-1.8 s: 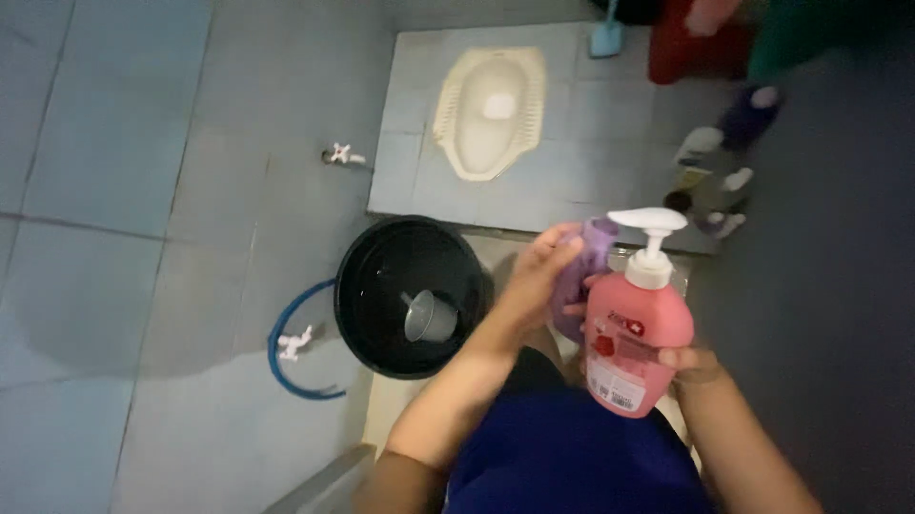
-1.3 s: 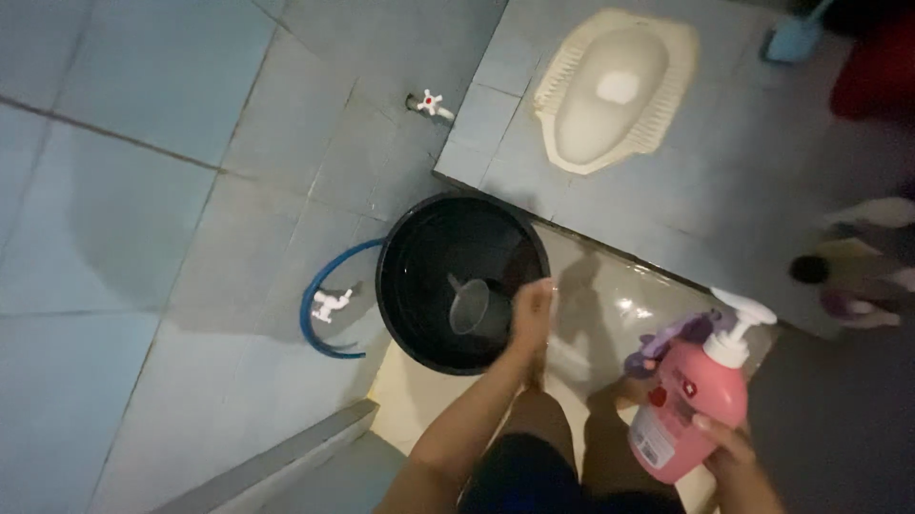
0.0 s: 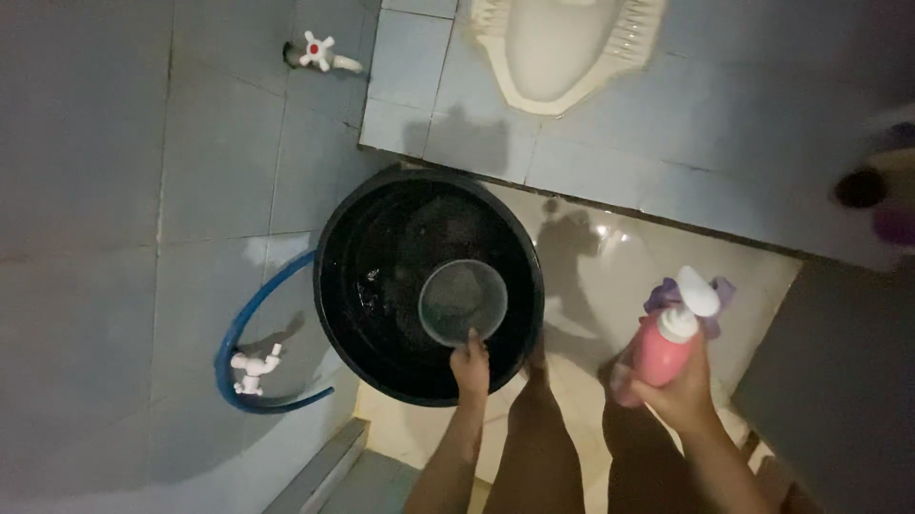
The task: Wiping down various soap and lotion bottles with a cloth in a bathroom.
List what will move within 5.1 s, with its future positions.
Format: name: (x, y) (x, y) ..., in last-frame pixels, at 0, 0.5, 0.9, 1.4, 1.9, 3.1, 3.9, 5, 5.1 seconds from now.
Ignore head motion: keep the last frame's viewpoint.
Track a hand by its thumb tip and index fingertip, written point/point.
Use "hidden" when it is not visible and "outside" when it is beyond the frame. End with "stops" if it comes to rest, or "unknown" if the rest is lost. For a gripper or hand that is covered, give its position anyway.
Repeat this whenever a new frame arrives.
pink pump soap bottle: (661, 348) (628, 335) (628, 341) (639, 341) (655, 349) (789, 336) (820, 209) hidden hidden
purple cloth: (675, 298) (676, 302) (681, 303) (687, 312) (714, 325) (761, 442) (755, 493) (764, 452) (763, 463)
gray plastic water dipper: (463, 303) (541, 308) (548, 309) (511, 294) (458, 340) stops
left hand: (476, 332)/(478, 358) (556, 352)/(557, 354) (566, 356)/(561, 358) (526, 338)/(530, 360) (534, 326)/(517, 316) (774, 328)/(794, 311) (833, 197)/(849, 179) (851, 233)/(857, 201) (836, 233)/(842, 201)
right hand: (624, 376)/(667, 315) (595, 355)/(641, 302) (611, 360)/(634, 309) (617, 366)/(650, 314) (626, 372)/(674, 322) (727, 439)/(773, 425) (748, 495)/(765, 499) (779, 464)/(777, 466) (773, 470)/(774, 472)

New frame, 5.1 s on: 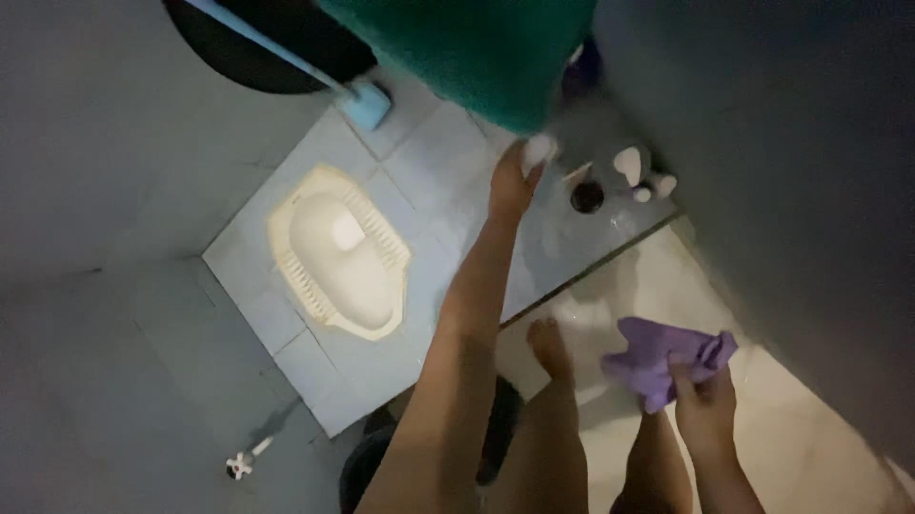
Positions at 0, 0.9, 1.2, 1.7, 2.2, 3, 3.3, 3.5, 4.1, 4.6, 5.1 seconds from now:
purple cloth: (668, 358) (653, 363) outside outside outside outside outside outside outside outside hidden
white Lifebuoy shampoo bottle: (538, 153) outside hidden hidden hidden hidden hidden hidden hidden hidden hidden
left hand: (543, 155)/(523, 133) (386, 376)/(393, 337) (400, 499)/(396, 435) outside outside outside outside outside outside outside outside
right hand: (674, 361)/(683, 354) (705, 382)/(661, 346) outside outside outside outside outside outside outside outside outside

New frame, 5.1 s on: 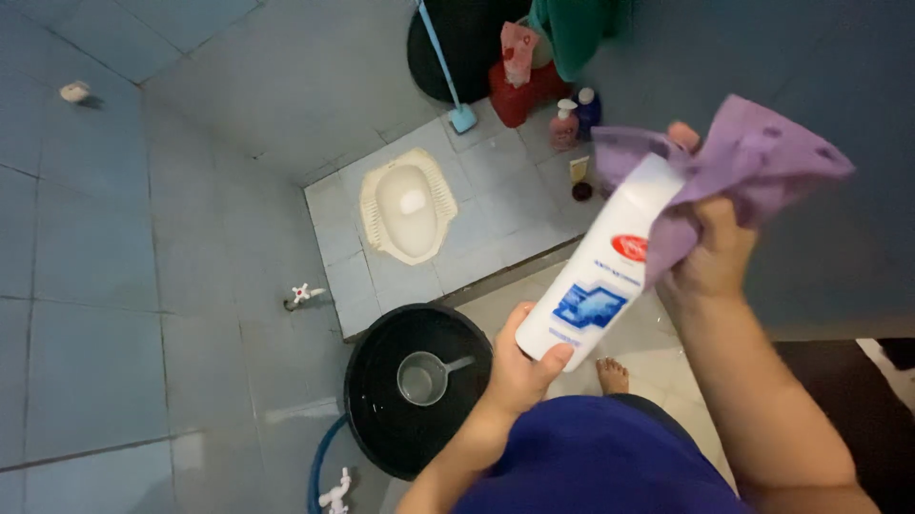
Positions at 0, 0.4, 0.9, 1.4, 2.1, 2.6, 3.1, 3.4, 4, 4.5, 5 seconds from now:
purple cloth: (736, 164) (605, 268) (568, 277) (565, 287) (581, 286) (574, 284) (593, 274) (574, 297) (637, 270) (611, 257) (589, 281)
white Lifebuoy shampoo bottle: (603, 264) (633, 224) (557, 246) (549, 239) (513, 223) (478, 240) (477, 255) (433, 223) (450, 250) (456, 249) (475, 263)
left hand: (573, 348)/(558, 316) (571, 318)/(544, 286) (559, 238)/(574, 214) (535, 199)/(575, 197) (503, 193)/(532, 176) (493, 236)/(465, 199) (479, 247)/(454, 205) (415, 215)/(403, 180) (398, 224)/(424, 192) (414, 230)/(435, 198) (478, 268)/(458, 218)
right hand: (696, 186)/(706, 137) (577, 288)/(585, 241) (559, 306)/(542, 277) (578, 258)/(533, 265) (591, 275)/(538, 266) (563, 302)/(559, 283) (572, 292)/(551, 284) (583, 304)/(559, 278) (598, 293)/(589, 277) (616, 261)/(592, 279) (637, 258)/(555, 241)

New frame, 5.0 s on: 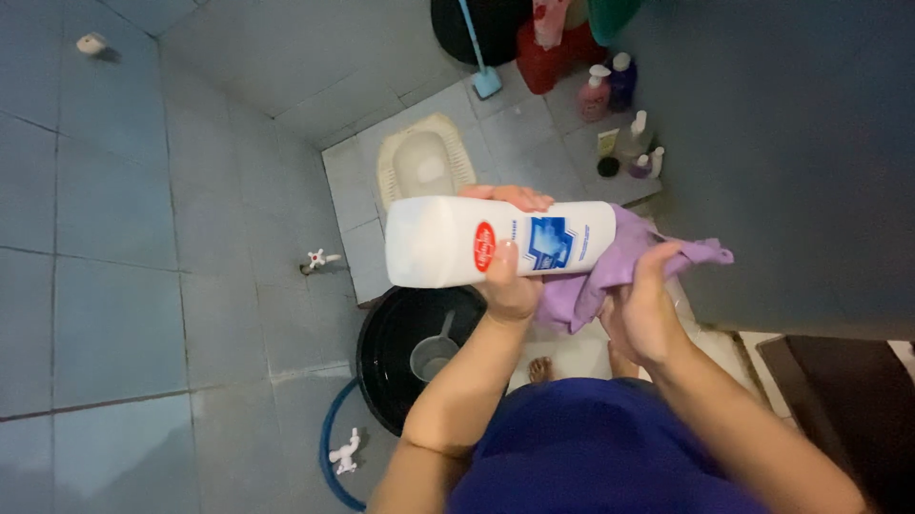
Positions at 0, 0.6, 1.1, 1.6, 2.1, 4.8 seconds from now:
purple cloth: (618, 266) (622, 281) (653, 276) (667, 275) (732, 263) hidden
white Lifebuoy shampoo bottle: (500, 240) (523, 215) (589, 252) (620, 227) (643, 290) (586, 100)
white and yellow Garnier tube: (608, 143) (608, 143) (608, 143) (608, 143) (608, 143) (566, 168)
left hand: (503, 245)/(485, 191) (526, 205)/(543, 169) (589, 252)/(563, 194) (583, 295)/(563, 241) (598, 329)/(605, 289) (559, 170)/(556, 171)
right hand: (673, 244)/(584, 222) (630, 308)/(577, 257) (583, 315)/(582, 312) (604, 281)/(598, 274) (681, 274)/(678, 244) unknown

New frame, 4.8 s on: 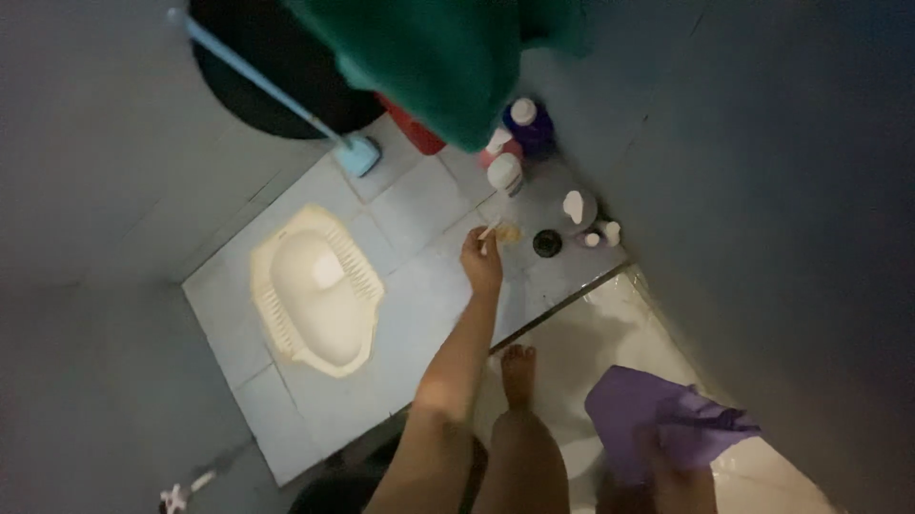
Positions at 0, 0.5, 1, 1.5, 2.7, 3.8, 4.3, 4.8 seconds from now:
purple cloth: hidden (615, 428) outside outside outside outside outside outside
white and yellow Garnier tube: (499, 233) (513, 513) outside outside outside outside outside outside
left hand: (491, 230)/(488, 229) (480, 431)/(500, 406) outside outside outside outside outside outside

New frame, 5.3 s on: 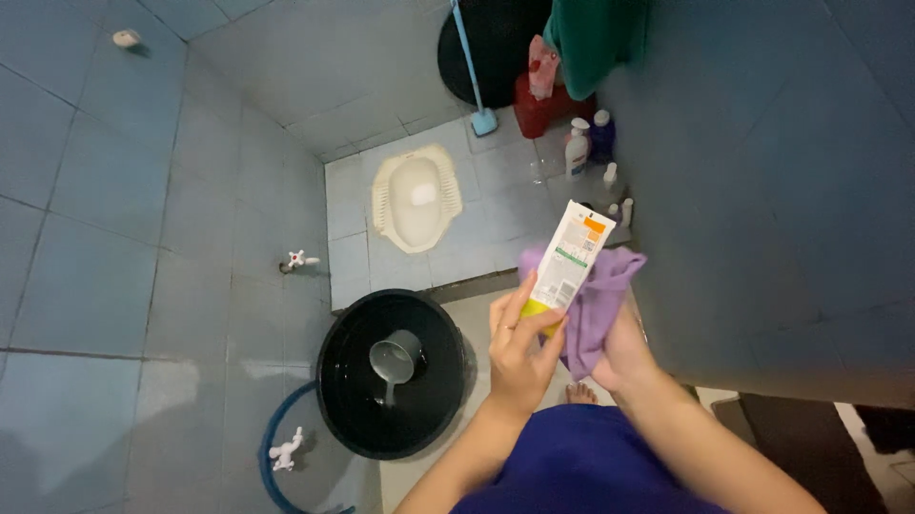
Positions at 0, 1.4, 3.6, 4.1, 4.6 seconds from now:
purple cloth: (598, 300) (656, 261) (602, 298) (585, 291) (566, 328)
white and yellow Garnier tube: (566, 266) (589, 302) (602, 210) (568, 236) (569, 247)
left hand: (566, 327)/(557, 316) (566, 371)/(567, 356) unknown
right hand: (598, 276)/(563, 265) (668, 240)/(647, 237) (617, 264)/(594, 271) (595, 274)/(576, 275) (573, 292)/(558, 288)

